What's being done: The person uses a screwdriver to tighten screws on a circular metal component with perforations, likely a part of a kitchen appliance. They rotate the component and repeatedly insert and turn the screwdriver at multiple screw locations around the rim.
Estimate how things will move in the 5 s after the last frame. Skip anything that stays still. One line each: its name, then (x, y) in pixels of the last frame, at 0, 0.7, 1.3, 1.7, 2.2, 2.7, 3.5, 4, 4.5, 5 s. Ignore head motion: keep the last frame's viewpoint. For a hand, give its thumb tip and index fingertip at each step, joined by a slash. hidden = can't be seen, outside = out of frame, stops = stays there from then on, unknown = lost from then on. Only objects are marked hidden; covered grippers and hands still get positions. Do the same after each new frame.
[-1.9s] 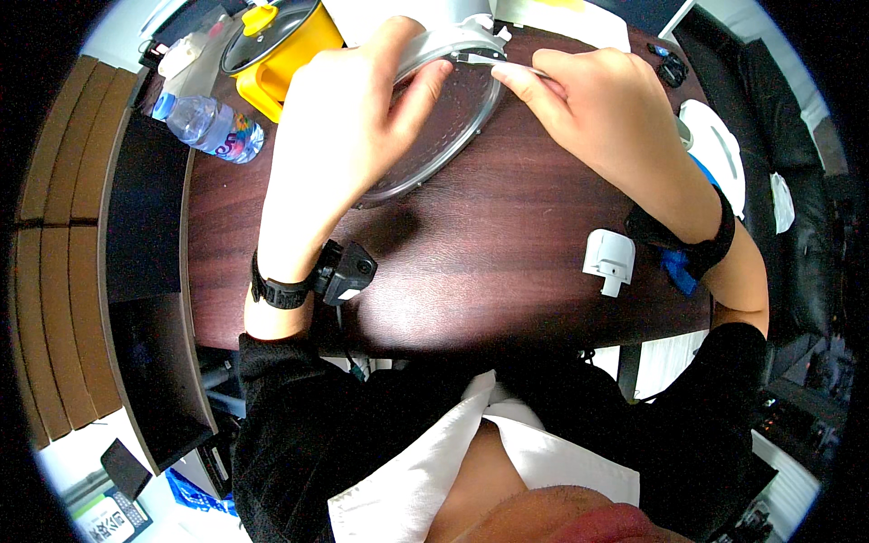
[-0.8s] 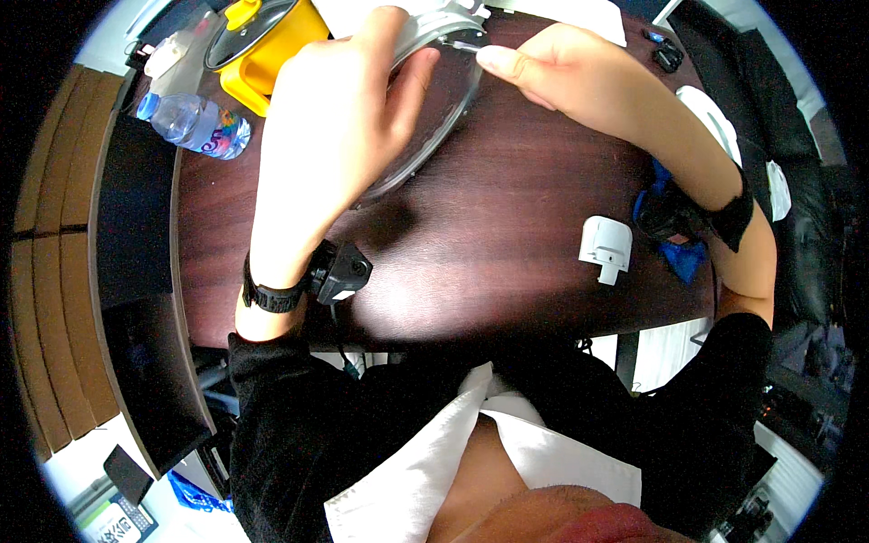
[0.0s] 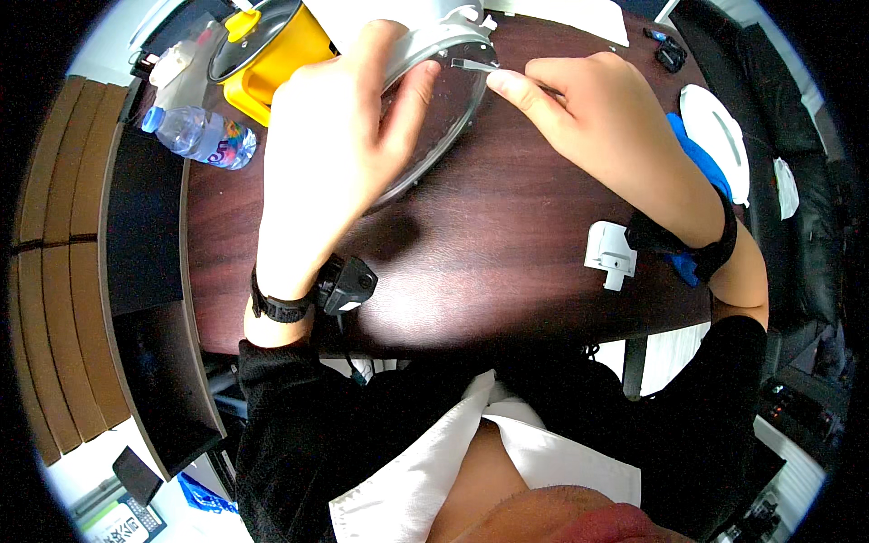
white-rimmed perforated metal cooker lid: (411, 119) (418, 119) (420, 122) (407, 121) (400, 123) (398, 122) (398, 120) (388, 116) (393, 105) (393, 65)
gray-handled flathead screwdriver: (576, 103) (585, 92) (598, 87) (610, 70) (606, 40) (527, 72) (528, 120) (588, 72) (589, 85) (564, 105)
left hand: (436, 69)/(404, 52) (442, 75)/(408, 56) (440, 76)/(408, 59) (436, 72)/(399, 46) (410, 64)/(375, 65) (406, 62)/(371, 67) (413, 61)/(375, 62) (372, 57)/(339, 61) (380, 46)/(352, 38) (334, 23)/(316, 10)
right hand: (494, 82)/(550, 100) (496, 84)/(559, 93) (503, 86)/(561, 86) (501, 73)/(564, 68) (501, 35)/(534, 35) (467, 64)/(492, 88) (453, 60)/(499, 114) (547, 3)/(559, 54) (547, 41)/(558, 67) (553, 81)/(568, 85)

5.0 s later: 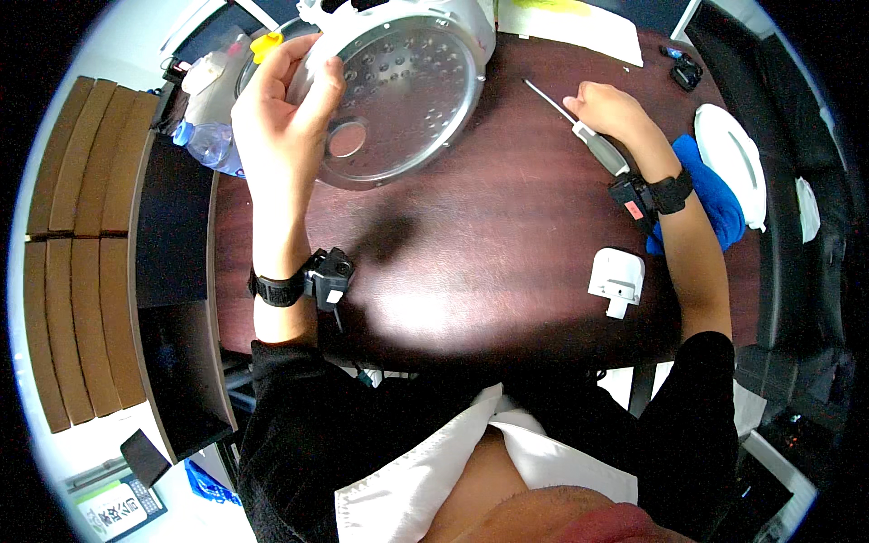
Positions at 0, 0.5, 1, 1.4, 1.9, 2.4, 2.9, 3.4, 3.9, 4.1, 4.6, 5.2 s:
white-rimmed perforated metal cooker lid: (395, 96) (409, 101) (423, 101) (475, 81) (469, 103) (470, 119) (432, 97) (445, 107) (443, 106) (443, 107) (448, 106) (436, 111)
gray-handled flathead screwdriver: (578, 128) (568, 120) (566, 68) (586, 53) (590, 76) (586, 91) (576, 99) (561, 121) (562, 125) (562, 126) (562, 132) (534, 165)
left hand: (336, 59)/(322, 44) (353, 67)/(348, 49) (406, 81)/(385, 53) (420, 72)/(411, 42) (435, 93)/(419, 51) (445, 117)/(414, 82) (418, 83)/(394, 55) (440, 94)/(415, 63) (440, 95)/(418, 63) (438, 99)/(412, 67) (448, 104)/(424, 68) (441, 91)/(412, 57)
right hand: (566, 103)/(583, 107) (553, 98)/(567, 105) (550, 45)/(534, 54) (574, 27)/(555, 19) (525, 67)/(528, 37) (507, 97)/(524, 57) (524, 95)/(543, 91) (517, 113)/(540, 117) (521, 113)/(543, 122) (522, 113)/(544, 123) (526, 120)/(551, 138) (499, 111)/(529, 168)

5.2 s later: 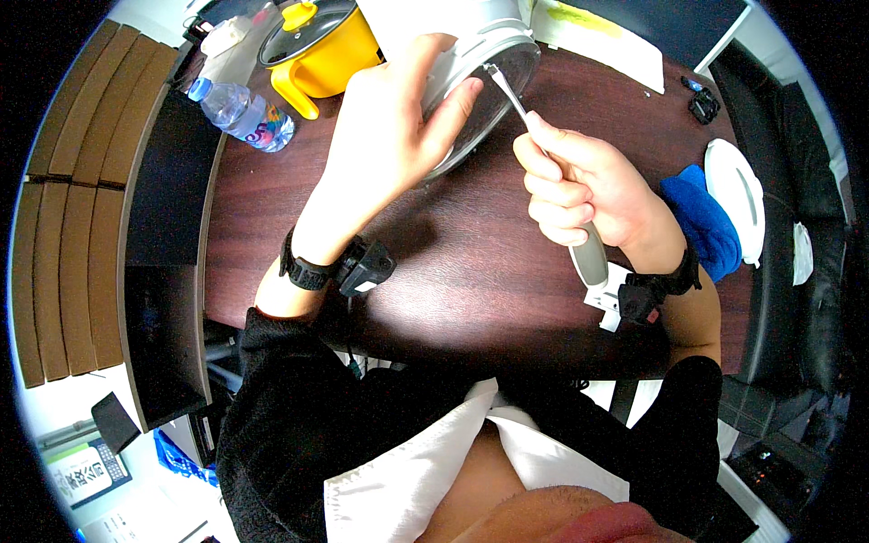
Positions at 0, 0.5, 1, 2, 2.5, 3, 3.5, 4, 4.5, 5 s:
white-rimmed perforated metal cooker lid: (470, 103) (470, 101) (477, 102) (473, 119) (453, 133) (459, 134) (459, 132) (461, 126) (458, 125) (453, 121)
gray-handled flathead screwdriver: (557, 171) (586, 130) (594, 133) (613, 140) (584, 141) (614, 136) (622, 140) (615, 126) (635, 117) (602, 110)
left hand: (478, 85)/(455, 47) (477, 85)/(453, 47) (485, 91)/(461, 51) (482, 100)/(459, 64) (463, 84)/(449, 51) (468, 95)/(456, 59) (469, 92)/(457, 61) (479, 95)/(452, 59) (469, 107)/(461, 63) (410, 169)/(392, 172)
right hand: (530, 114)/(551, 173) (546, 107)/(572, 135) unknown

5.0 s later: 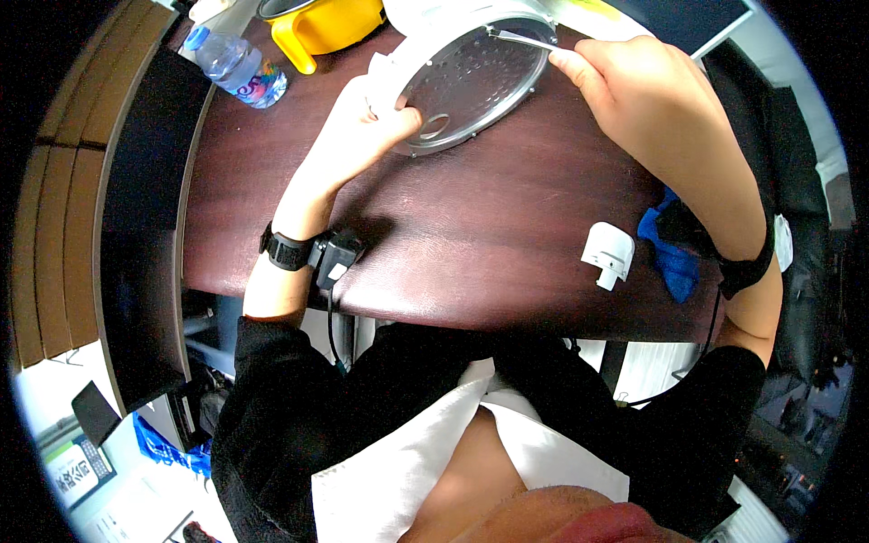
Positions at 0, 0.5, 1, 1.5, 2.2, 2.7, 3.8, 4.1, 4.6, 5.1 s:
white-rimmed perforated metal cooker lid: (468, 75) (457, 75) (464, 80) (463, 80) (463, 78) (449, 68) (451, 83) (455, 84) (450, 87) (436, 89)
gray-handled flathead screwdriver: (618, 76) (595, 78) (570, 120) (591, 95) (599, 96) (550, 106) (588, 82) (589, 82) (610, 68) (607, 72)
left hand: (422, 117)/(402, 119) (413, 125)/(395, 126) (414, 129)/(399, 132) (412, 131)/(396, 135) (414, 133)/(412, 130) (408, 126)/(403, 125) (405, 125)/(395, 126) (410, 127)/(403, 123) (418, 138)/(423, 119) (409, 140)/(408, 42)
right hand: (560, 60)/(589, 68) (531, 68)/(566, 78) (532, 77)/(580, 136) (544, 84)/(585, 107) (542, 80)/(585, 106) (514, 64)/(567, 121) (530, 70)/(578, 89) (532, 69)/(580, 88) (534, 58)/(585, 68) (536, 59)/(583, 66)

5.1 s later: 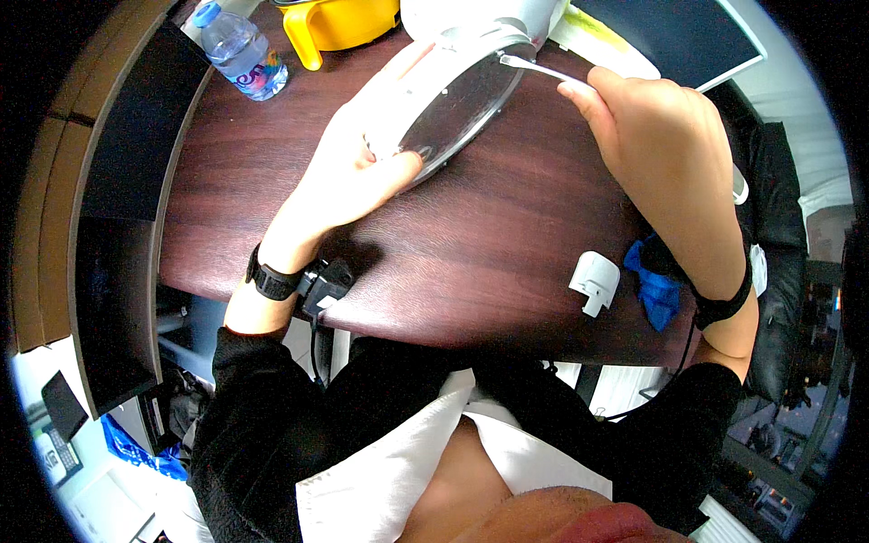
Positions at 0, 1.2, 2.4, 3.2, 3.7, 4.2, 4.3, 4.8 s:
gray-handled flathead screwdriver: (635, 114) (608, 112) (614, 123) (583, 141) (604, 126) (597, 120) (597, 121) (567, 145)
right hand: (565, 89)/(611, 102) (548, 90)/(586, 111) (559, 101)/(595, 122) (538, 89)/(585, 150) (552, 99)/(583, 125) (542, 94)/(576, 119) (541, 95)/(574, 118) (529, 99)/(568, 162)

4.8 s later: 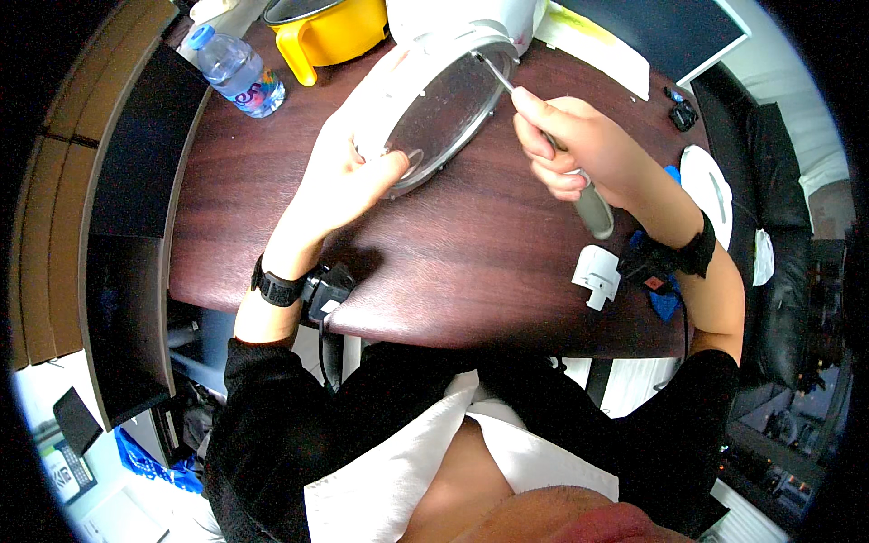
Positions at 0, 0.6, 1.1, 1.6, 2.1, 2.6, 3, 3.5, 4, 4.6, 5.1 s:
gray-handled flathead screwdriver: (553, 140) (593, 118) (594, 122) (618, 114) (561, 142) (603, 127) (598, 114) (567, 128) (594, 128) (595, 120) (594, 118)
right hand: (513, 100)/(555, 157) (533, 101)/(574, 122) (534, 103)/(578, 129) (550, 88)/(603, 113) (518, 87)/(569, 149) (541, 108)/(588, 129) (532, 96)/(573, 111) (519, 94)/(559, 147) (537, 106)/(578, 132) (533, 103)/(578, 129) (535, 99)/(578, 126)

